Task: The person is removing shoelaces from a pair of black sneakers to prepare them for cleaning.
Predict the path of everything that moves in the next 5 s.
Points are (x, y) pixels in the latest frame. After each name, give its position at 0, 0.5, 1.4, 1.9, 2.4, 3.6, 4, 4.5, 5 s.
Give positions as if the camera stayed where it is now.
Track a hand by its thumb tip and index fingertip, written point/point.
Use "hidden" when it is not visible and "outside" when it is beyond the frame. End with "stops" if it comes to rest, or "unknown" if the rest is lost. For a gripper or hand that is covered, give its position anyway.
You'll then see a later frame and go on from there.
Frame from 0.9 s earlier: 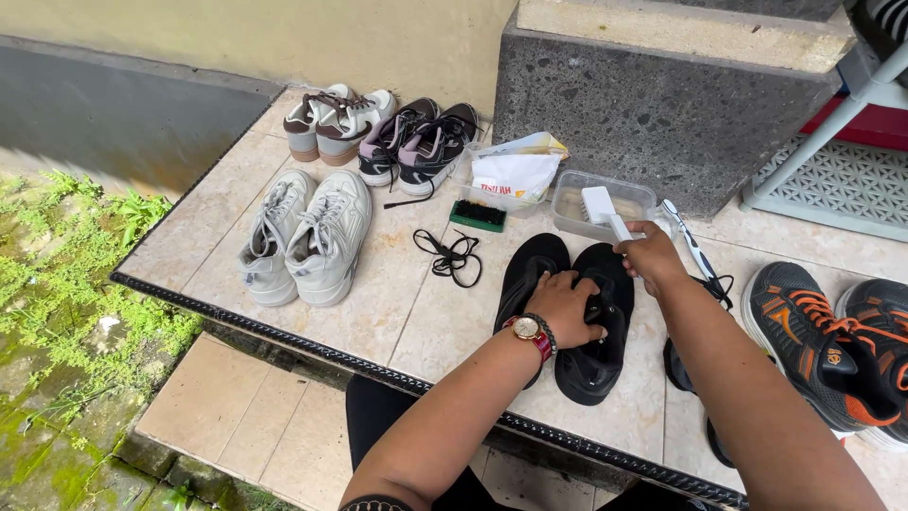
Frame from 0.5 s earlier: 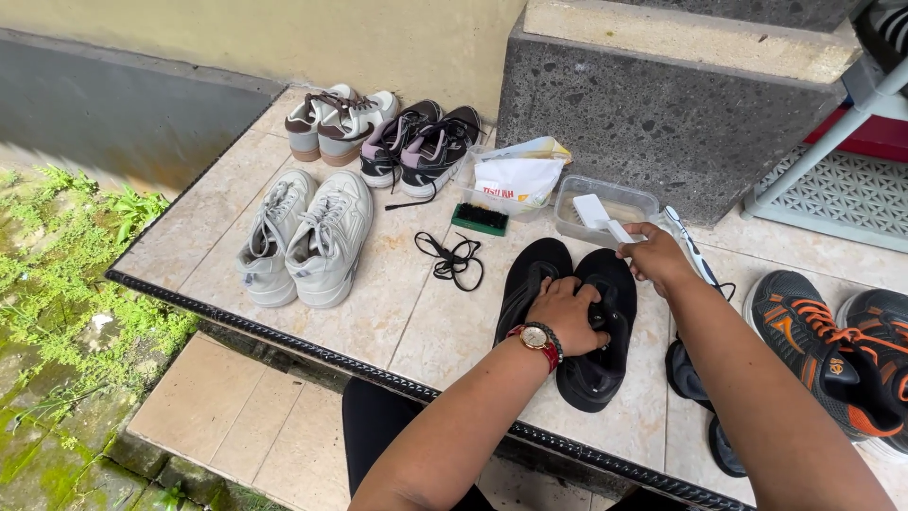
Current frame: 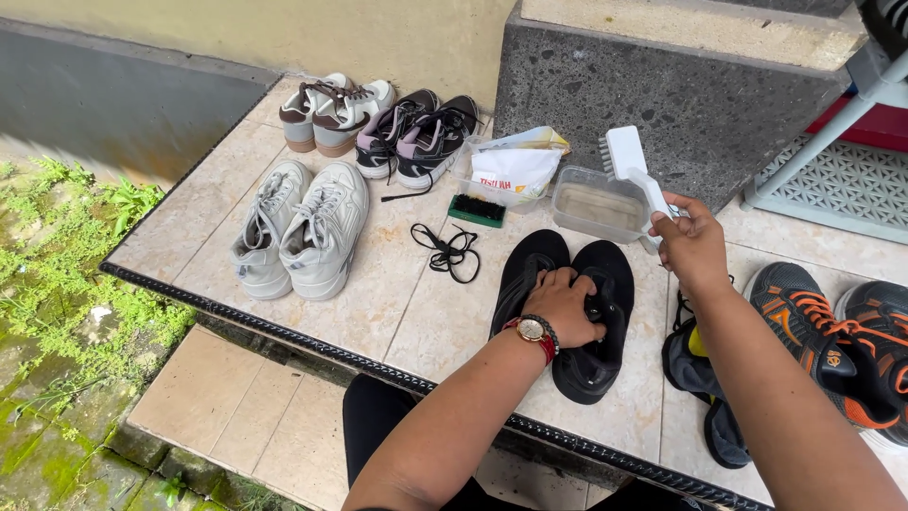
white scrub brush with handle: (634, 168) (637, 161) (619, 190) (644, 212) (617, 268) (655, 258) (641, 256) (636, 272) (658, 266)
black sneaker without laces: (521, 291) (521, 291) (521, 291) (521, 291) (521, 291) (521, 291) (521, 296) (499, 292) (500, 279)
left hand: (605, 330)/(590, 295) (604, 331)/(591, 296) (605, 331)/(589, 297) (602, 330)/(584, 282) (586, 323)/(579, 287) (583, 335)/(574, 301) (585, 333)/(572, 292) (599, 338)/(579, 264) (596, 286)/(610, 280)
right hand: (658, 216)/(662, 199) (656, 218)/(659, 200) (649, 224)/(648, 219) (670, 258)/(662, 245) (660, 303)/(656, 287) (677, 307)/(676, 287) (664, 305)/(665, 285) (663, 321)/(664, 301) (664, 318)/(670, 300)

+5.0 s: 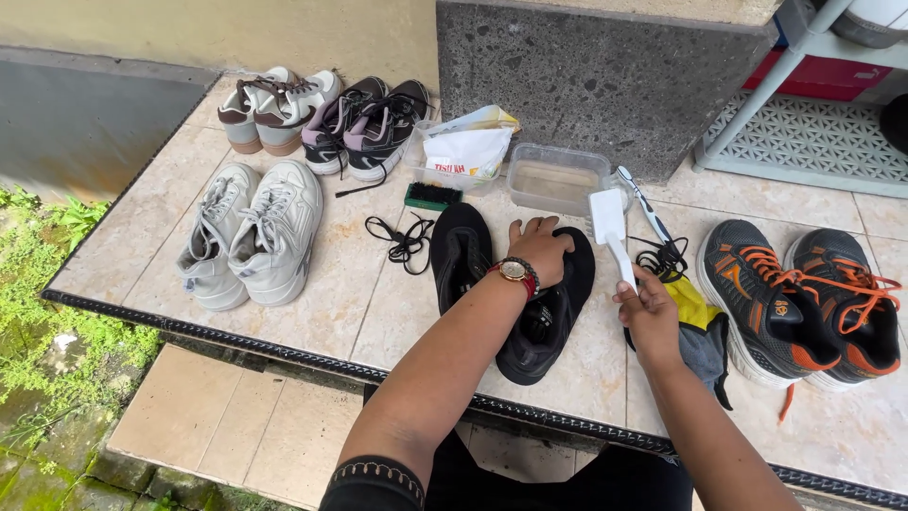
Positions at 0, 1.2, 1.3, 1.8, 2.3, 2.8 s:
white scrub brush with handle: (613, 233) (608, 220) (578, 248) (607, 231) (588, 247) (604, 240)
left hand: (556, 259)/(570, 252) (548, 267)/(531, 253) stops
right hand: (621, 283)/(627, 265) (638, 255)/(637, 230) (615, 280)/(611, 256) (643, 263)/(637, 241) (629, 284)/(625, 259) (639, 280)/(635, 255)

